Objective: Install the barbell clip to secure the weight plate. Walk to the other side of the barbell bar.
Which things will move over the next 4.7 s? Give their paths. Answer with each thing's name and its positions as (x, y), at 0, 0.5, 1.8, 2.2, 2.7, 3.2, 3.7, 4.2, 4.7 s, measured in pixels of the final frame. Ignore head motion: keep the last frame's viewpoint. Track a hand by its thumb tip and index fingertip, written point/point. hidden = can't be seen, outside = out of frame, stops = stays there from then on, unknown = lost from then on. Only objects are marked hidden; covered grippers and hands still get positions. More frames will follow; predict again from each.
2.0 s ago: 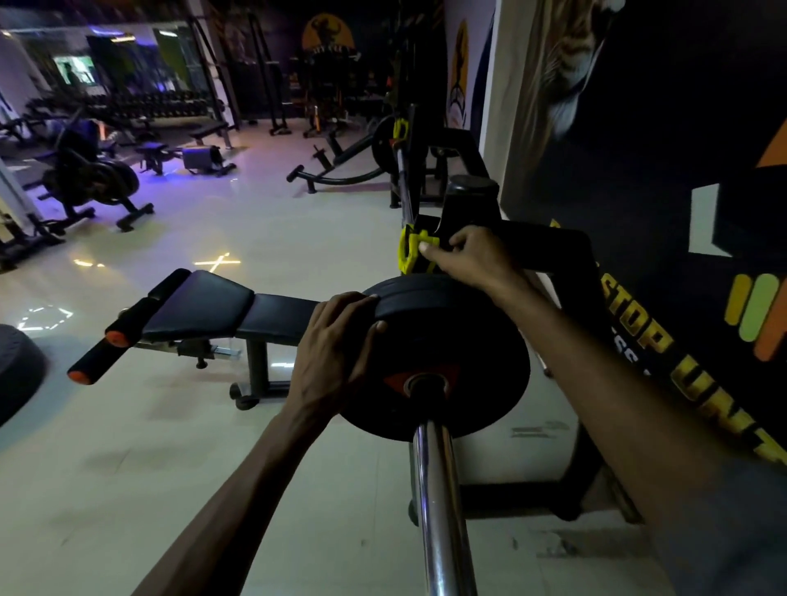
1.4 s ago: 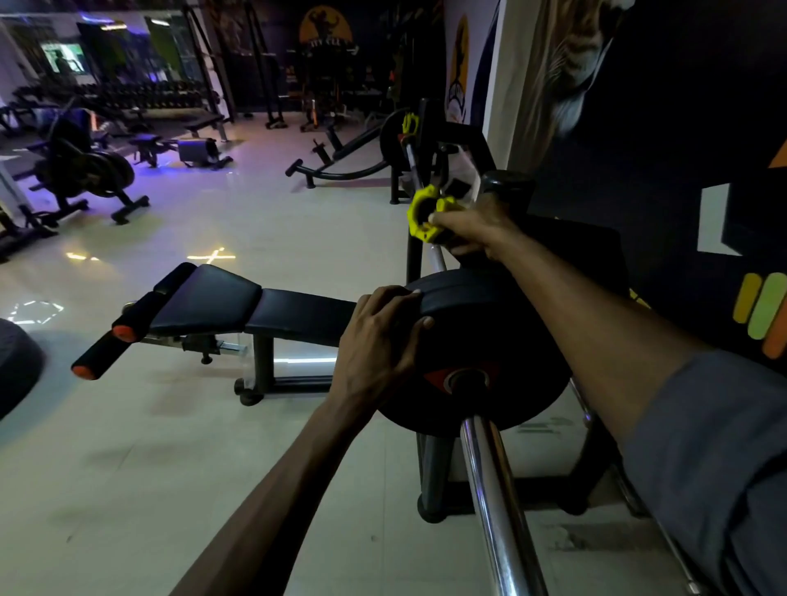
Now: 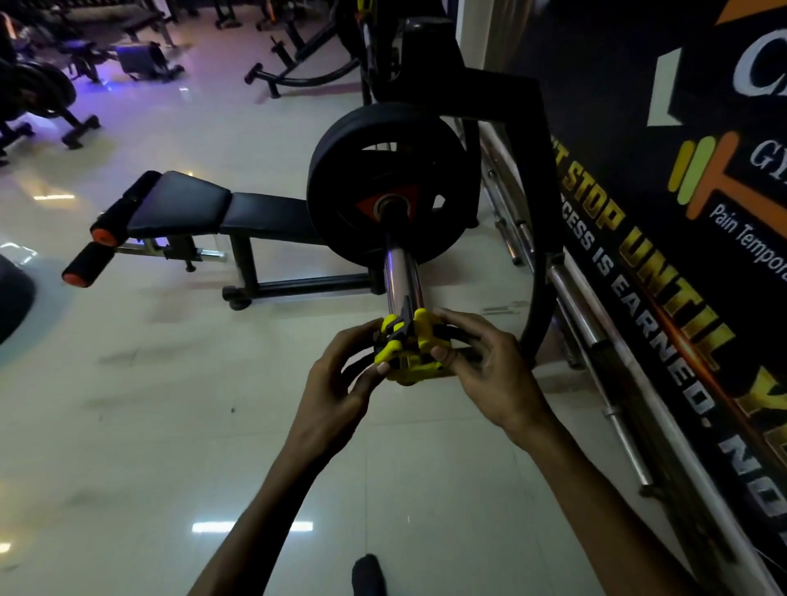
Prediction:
yellow barbell clip: (409, 345) (400, 267) (390, 209) (392, 209) (392, 214) (392, 214) hidden hidden hidden
left hand: (383, 362)/(384, 323) (378, 278)/(370, 259) (375, 222)/(375, 189) (377, 224)/(371, 206) (364, 276)/(351, 250) (256, 387)/(235, 364) (42, 385)/(18, 370) outside outside
right hand: (434, 348)/(436, 307) (429, 275)/(429, 250) (412, 214)/(404, 186) (411, 214)/(405, 192) (427, 269)/(428, 245) (324, 377)/(337, 348) (115, 362)/(132, 333) outside outside

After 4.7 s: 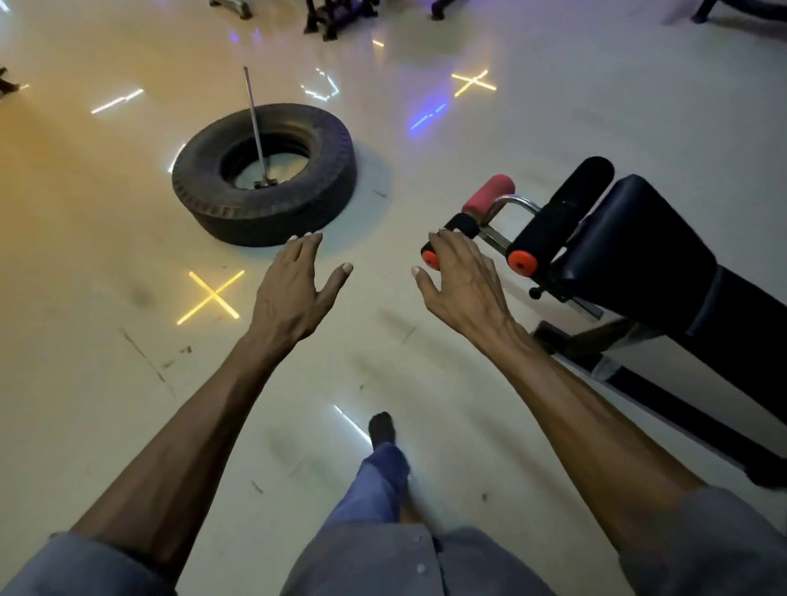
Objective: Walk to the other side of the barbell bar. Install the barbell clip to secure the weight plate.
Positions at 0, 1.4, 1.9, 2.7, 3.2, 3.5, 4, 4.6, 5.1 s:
left hand: (348, 263)/(317, 233) outside outside outside outside outside outside outside outside
right hand: (421, 270)/(436, 239) outside outside outside outside outside outside outside outside

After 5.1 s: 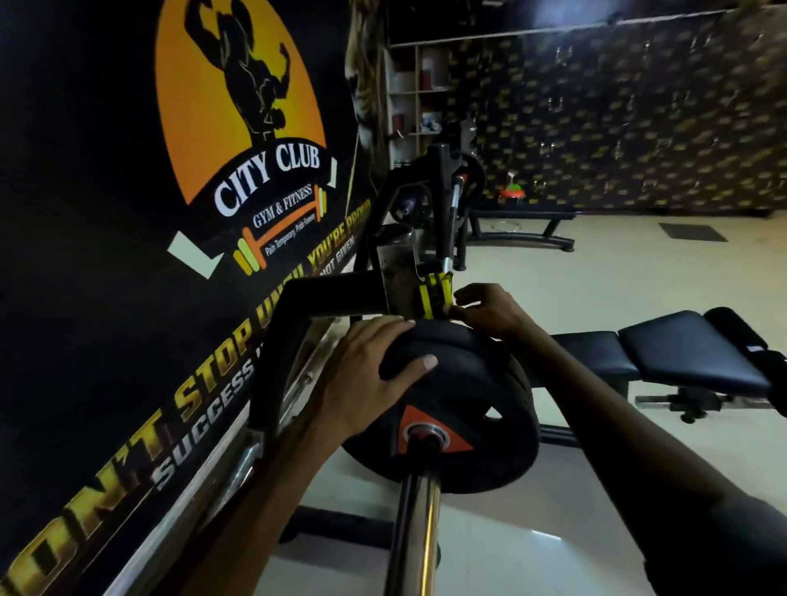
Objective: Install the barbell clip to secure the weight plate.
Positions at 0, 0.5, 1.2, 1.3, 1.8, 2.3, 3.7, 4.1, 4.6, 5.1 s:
yellow barbell clip: (437, 295) (467, 265) (413, 398) (409, 438) outside outside (428, 452) (429, 452) (429, 447) (423, 447)
left hand: (429, 357)/(412, 324) (417, 350)/(409, 324) (383, 426)/(392, 416) (368, 463)/(383, 443) outside outside (403, 455)/(400, 429) (399, 453)/(417, 408) (400, 460)/(396, 435) (399, 472)/(392, 438)
right hand: (443, 308)/(455, 301) (464, 279)/(475, 276) (390, 464)/(401, 424) (396, 500)/(423, 451) outside outside (443, 478)/(445, 431) (445, 484)/(438, 426) (445, 470)/(437, 447) (438, 471)/(435, 450)

